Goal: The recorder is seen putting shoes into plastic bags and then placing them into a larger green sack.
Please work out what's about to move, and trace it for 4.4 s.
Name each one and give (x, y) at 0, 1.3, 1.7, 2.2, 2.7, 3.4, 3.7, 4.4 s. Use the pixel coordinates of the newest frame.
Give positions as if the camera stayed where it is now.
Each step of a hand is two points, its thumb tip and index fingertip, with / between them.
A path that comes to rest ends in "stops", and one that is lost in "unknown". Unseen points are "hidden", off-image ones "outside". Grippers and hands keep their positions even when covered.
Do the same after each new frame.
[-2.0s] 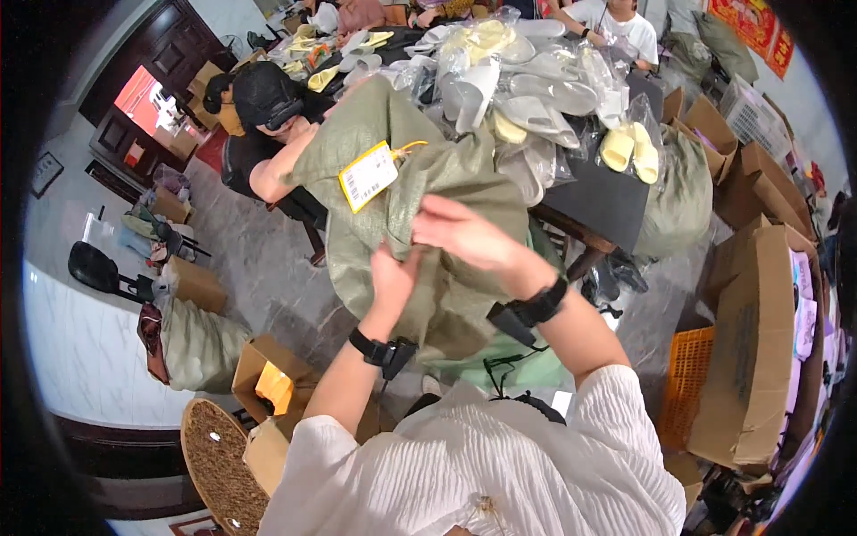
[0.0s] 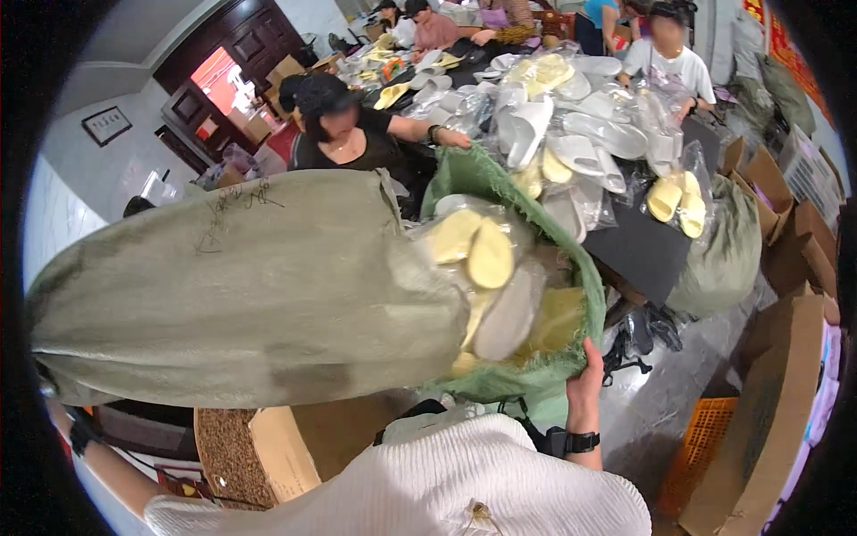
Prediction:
olive woven sack: hidden (322, 319) (344, 331) (336, 330) (254, 314) (244, 304) (221, 291) (227, 254)
large bright green sack: (522, 288) (446, 268) (446, 268) (462, 296) (427, 284) (354, 244) (354, 244) hidden
right hand: (590, 342)/(583, 331) (357, 369)/(357, 361) (363, 420)/(348, 409) (471, 376)/(468, 350) (422, 349)/(443, 337) (294, 267)/(291, 278) (271, 268)/(270, 274) (258, 228)/(259, 235)

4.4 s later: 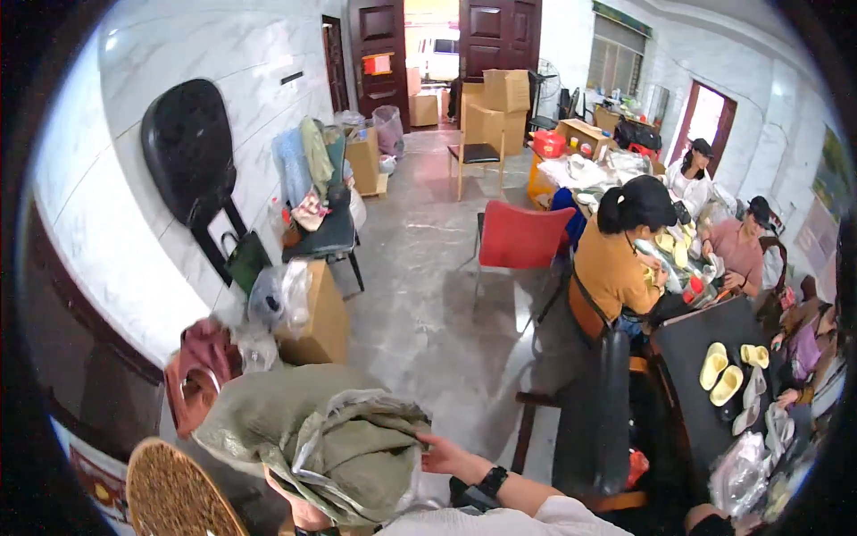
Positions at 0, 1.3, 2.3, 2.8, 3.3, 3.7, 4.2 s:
olive woven sack: (321, 435) (392, 174) (490, 118) (493, 134) (490, 141) (494, 132) (501, 114)
left hand: (262, 464)/(256, 451) (348, 191)/(343, 189) (443, 158)/(439, 159) (471, 151)/(472, 142) (474, 160)/(471, 165) (457, 133)/(456, 137) (458, 144)/(448, 144)
right hand: (418, 439)/(409, 445) (440, 160)/(438, 162) (474, 113)/(473, 115) (476, 120)/(478, 123) (496, 120)/(495, 123) (519, 124)/(521, 127) (530, 107)/(531, 106)

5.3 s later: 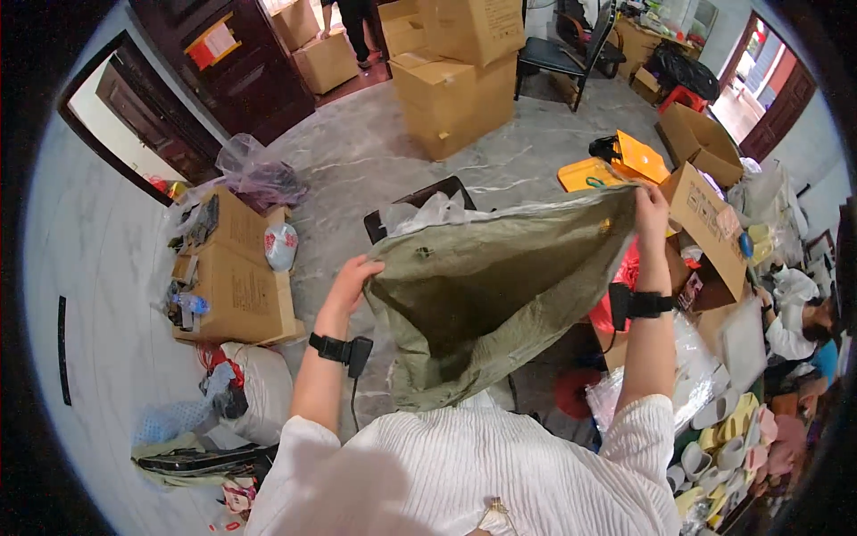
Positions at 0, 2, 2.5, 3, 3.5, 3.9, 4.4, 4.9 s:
olive woven sack: (489, 295) (438, 290) (439, 294) (432, 287) (444, 265) (456, 267) (462, 263) (465, 260)
left hand: (379, 264)/(383, 256) (386, 271)/(383, 280) (381, 296)/(382, 293) (357, 286)/(346, 280) (480, 244)/(472, 227) (481, 239)/(478, 239) (476, 236)/(472, 235) (476, 229)/(474, 225)
right hand: (638, 186)/(635, 179) (497, 250)/(510, 249) (488, 257)/(509, 258) (491, 238)/(495, 239) (493, 224)/(496, 215) (499, 240)/(498, 238) (517, 226)/(518, 222) (525, 229)/(521, 228)

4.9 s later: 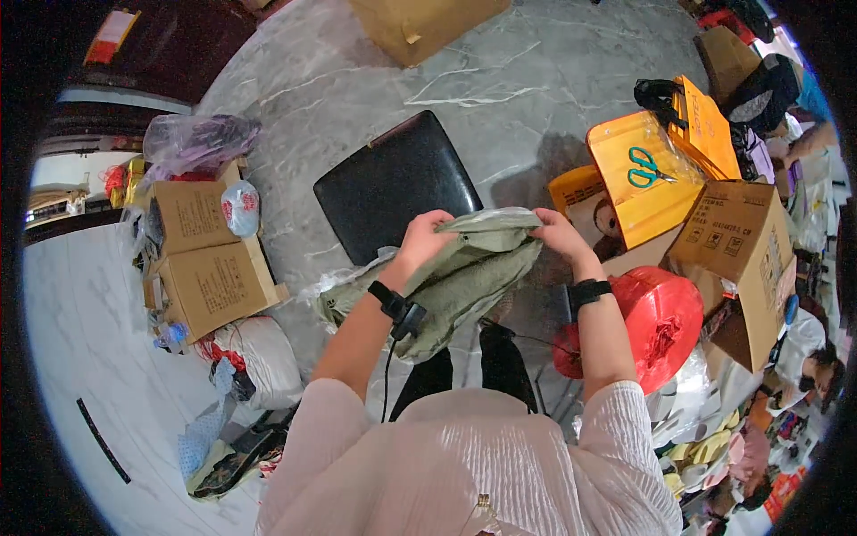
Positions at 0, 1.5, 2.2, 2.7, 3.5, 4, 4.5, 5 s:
left hand: (454, 235)/(451, 223) (488, 241)/(488, 234) (474, 225)/(472, 219) (474, 217)/(470, 213) (475, 230)/(479, 216) (468, 235)/(450, 213) (418, 351)/(410, 331) (453, 368)/(453, 348)
right hand: (527, 232)/(522, 225) (517, 228)/(511, 226) (491, 226)/(493, 219) (494, 221)/(502, 210) (490, 231)/(490, 223) (493, 233)/(507, 217) (473, 312)/(486, 303) (536, 309)/(525, 308)

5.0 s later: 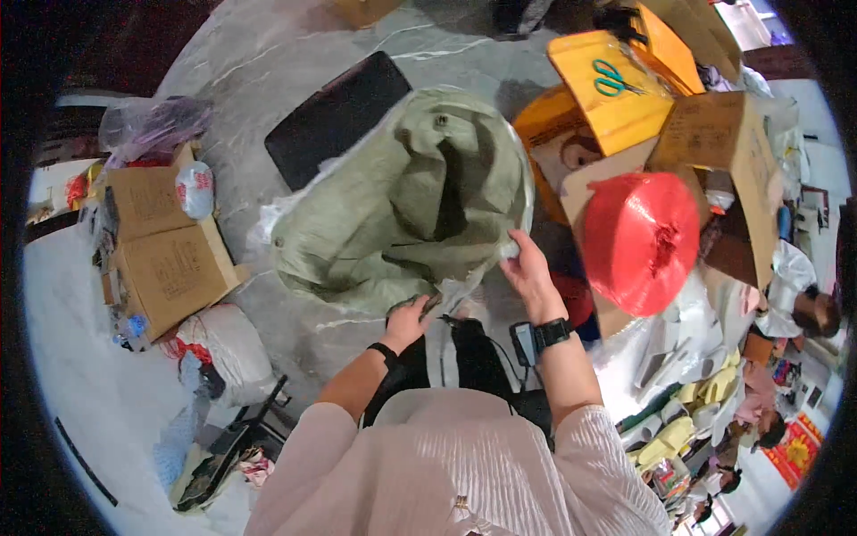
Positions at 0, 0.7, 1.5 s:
olive woven sack: (408, 208) (454, 227) (461, 232)
left hand: (427, 320)/(424, 296) (532, 354)/(536, 334) (302, 240)/(292, 245)
right hand: (512, 228)/(500, 229) (533, 300)/(544, 278) (572, 329)/(580, 309)

